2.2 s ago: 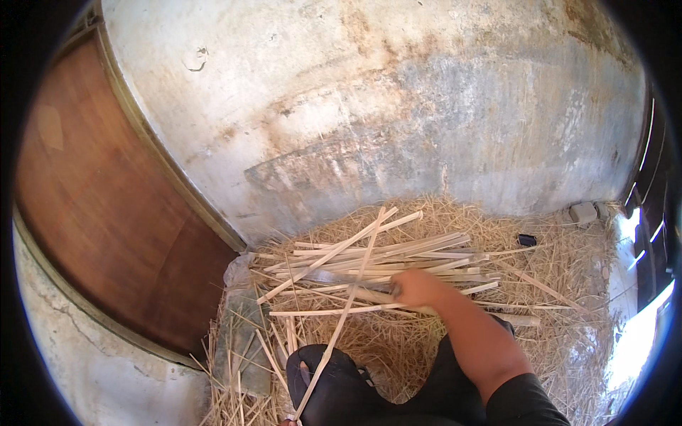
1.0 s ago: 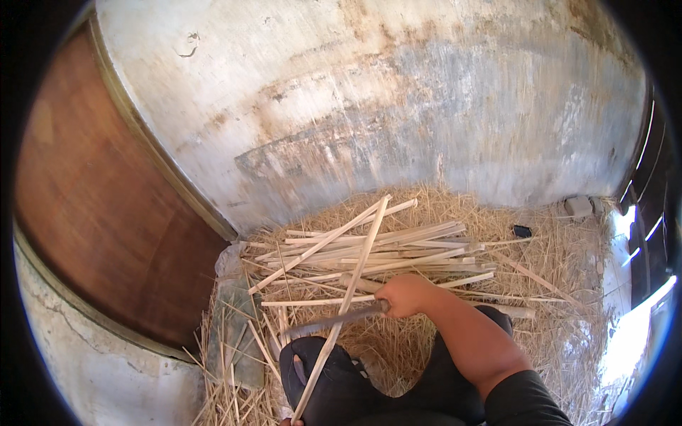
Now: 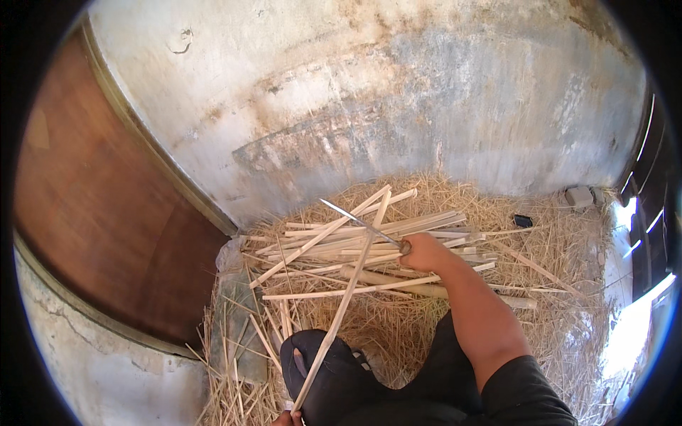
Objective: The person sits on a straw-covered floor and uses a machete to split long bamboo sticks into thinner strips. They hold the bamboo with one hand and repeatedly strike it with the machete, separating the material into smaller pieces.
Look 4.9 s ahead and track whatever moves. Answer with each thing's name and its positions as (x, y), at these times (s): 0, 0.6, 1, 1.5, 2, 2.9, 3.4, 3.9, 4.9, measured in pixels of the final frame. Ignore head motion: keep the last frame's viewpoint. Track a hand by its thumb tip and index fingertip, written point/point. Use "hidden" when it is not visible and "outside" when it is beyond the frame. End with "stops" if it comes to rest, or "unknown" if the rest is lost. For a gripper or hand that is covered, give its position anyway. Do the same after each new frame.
machete: (365, 225) (331, 301) (326, 308) (324, 330) (324, 331) (352, 236) (366, 222) (324, 287) (358, 226)
long pale bamboo strip: (346, 299) (345, 297) (344, 297) (344, 296) (344, 293) (344, 280) (347, 272) (349, 262) (338, 275)
left hand: (298, 414)/(290, 410) (299, 414)/(290, 413) (298, 413)/(288, 410) (296, 414)/(290, 414) (297, 412)/(292, 414) (292, 404)/(288, 403) (293, 402)/(288, 400) (296, 399)/(298, 398) (284, 409)/outside
right hand: (397, 271)/(398, 258) (386, 296)/(386, 285) (381, 300)/(378, 287) (379, 313)/(375, 301) (377, 311)/(377, 298) (397, 264)/(398, 257) (400, 255)/(399, 247) (387, 275)/(387, 265) (398, 256)/(396, 243)

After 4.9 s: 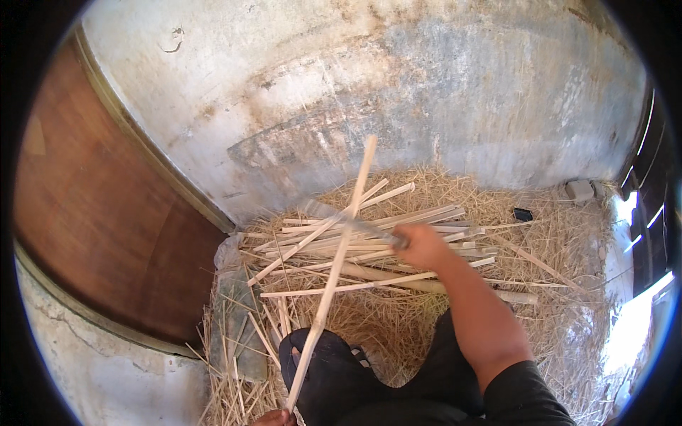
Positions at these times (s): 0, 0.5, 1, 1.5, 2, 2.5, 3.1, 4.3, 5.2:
machete: (354, 223) (322, 286) (343, 256) (363, 223) (319, 305) (344, 279) (330, 327) (352, 256) (369, 221)
long pale bamboo strip: (335, 273) (325, 264) (328, 263) (345, 251) (348, 249) (338, 297) (341, 304) (343, 297) (341, 295)
left hand: (282, 409)/outside (287, 397)/(291, 407) (277, 398)/(282, 399) (290, 386)/(291, 385) (289, 386)/(292, 389) (297, 419)/(300, 420) (301, 420)/(299, 419) (300, 409)/(298, 407) (297, 416)/(293, 412)
right hand: (395, 252)/(393, 239) (386, 274)/(384, 266) (392, 268)/(390, 258) (394, 256)/(399, 245) (383, 280)/(379, 268) (390, 293)/(387, 282) (380, 312)/(375, 296) (391, 282)/(389, 275) (402, 265)/(402, 252)

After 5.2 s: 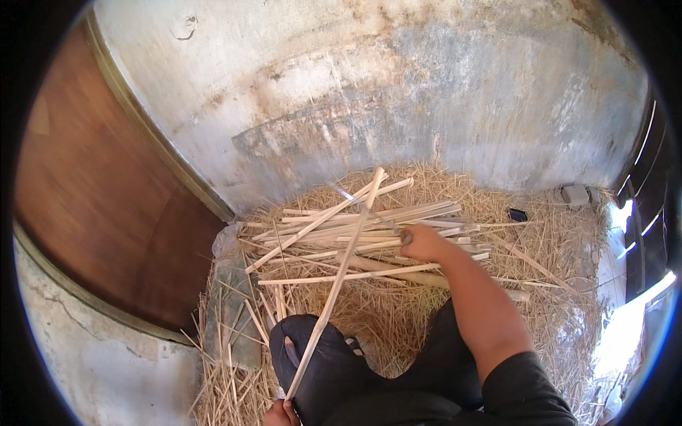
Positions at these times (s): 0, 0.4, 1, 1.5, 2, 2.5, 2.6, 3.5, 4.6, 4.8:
machete: (368, 211) (380, 191) (328, 259) (314, 316) (318, 330) (315, 325) (330, 293) (320, 313) (353, 214) (315, 300)
right hand: (398, 254)/(399, 242) (405, 242)/(407, 232) (380, 273)/(386, 261) (374, 298)/(370, 288) (371, 309)/(367, 299) (368, 309)/(367, 298) (379, 288)/(378, 279) (377, 296)/(372, 283) (387, 256)/(387, 247) (370, 293)/(366, 283)

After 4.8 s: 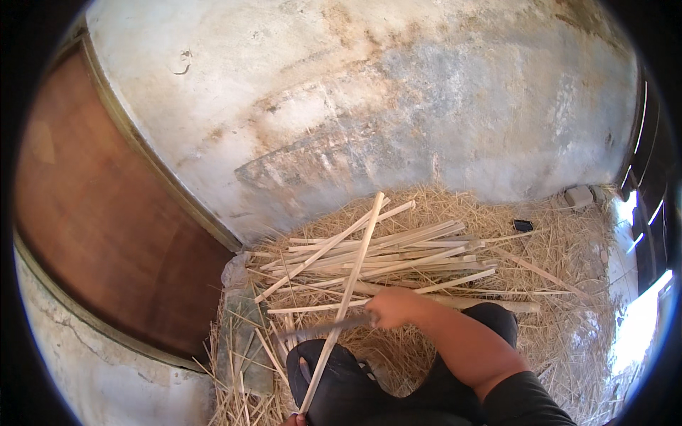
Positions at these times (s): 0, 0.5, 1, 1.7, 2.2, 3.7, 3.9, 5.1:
machete: (325, 327) (328, 333) (331, 313) (344, 252) (326, 316) (365, 234) (336, 266) (336, 279)
long pale bamboo strip: (345, 302) (359, 276) (336, 263) (341, 274) (345, 278) (317, 247) (324, 243) (355, 291)
left hand: (302, 418)/(305, 418) (302, 397)/(303, 405) (286, 402)/(291, 407) (288, 402)/(288, 404) (292, 403)/(288, 400) (294, 396)/(306, 406) (300, 390)/(311, 400) (298, 416)/outside
right hand: (380, 318)/(376, 309) (388, 308)/(380, 299) (389, 292)/(386, 283) (393, 278)/(393, 269) (389, 302)/(385, 291) (405, 267)/(400, 258) (396, 281)/(393, 270) (399, 277)/(395, 269)

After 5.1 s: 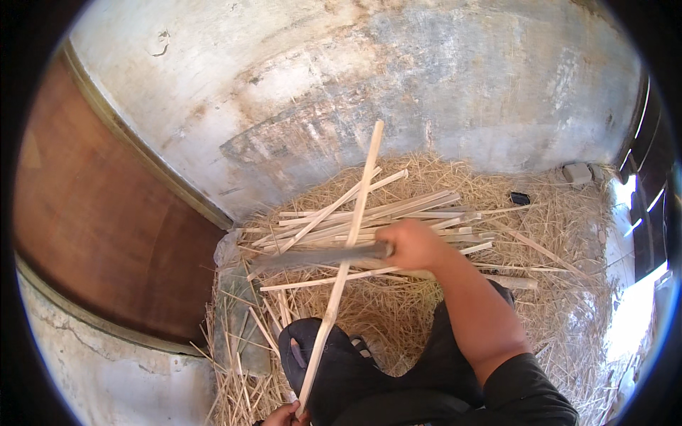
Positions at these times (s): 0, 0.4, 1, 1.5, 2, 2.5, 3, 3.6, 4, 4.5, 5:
machete: (323, 256) (334, 247) (340, 257) (349, 223) (330, 246) (320, 278) (321, 320) (341, 255) (328, 296) (338, 253) (343, 228)
long pale bamboo strip: (344, 267) (340, 273) (339, 295) (342, 290) (335, 291) (333, 284) (332, 283) stops
left hand: (293, 400)/(302, 418) (295, 407)/(298, 419) (301, 417)/(304, 414) (302, 412)/(308, 414) (299, 409)/(301, 409) (302, 405)/(307, 407) (300, 403)/(308, 409) (295, 400)/(303, 413) (296, 401)/(307, 409) (299, 398)/(308, 401) (303, 398)/(305, 398)
right hand: (389, 252)/(385, 244) (392, 258)/(392, 245) (390, 275)/(389, 263) (390, 257)/(395, 247) (383, 270)/(383, 258) (378, 286)/(377, 271) (376, 303)/(375, 289) (383, 276)/(384, 263) (380, 289)/(380, 276) (382, 275)/(383, 263) (384, 267)/(386, 255)

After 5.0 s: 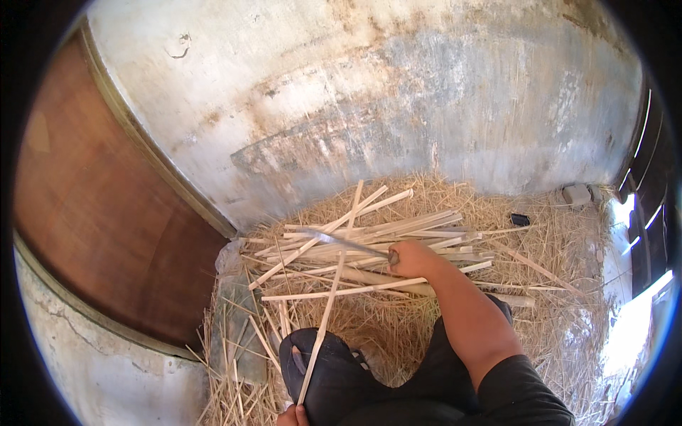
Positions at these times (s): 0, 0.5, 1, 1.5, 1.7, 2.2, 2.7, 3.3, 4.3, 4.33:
machete: (348, 243) (349, 241) (322, 290) (312, 318) (305, 338) (323, 282) (315, 311) (339, 278) (312, 310) (312, 312)
long pale bamboo strip: (332, 292) (333, 292) (322, 294) (312, 290) (322, 268) (327, 296) (333, 298) (337, 299) (329, 293) (329, 294)
left hand: (301, 407)/(302, 407) (300, 406)/(301, 405) (299, 406)/(302, 414) (296, 407)/(299, 417) (295, 398)/(297, 408) (302, 405)/(300, 414) (302, 406)/(297, 414) (298, 408)/(295, 416) (297, 414)/(296, 421) (298, 413)/(296, 421)
right hand: (386, 281)/(389, 271) (389, 276)/(390, 266) (380, 305)/(377, 293) (369, 315)/(369, 303) (367, 314)/(361, 302) (374, 291)/(371, 285) (371, 312)/(370, 305) (383, 291)/(380, 282) (373, 305)/(373, 294) (373, 306)/(373, 295)

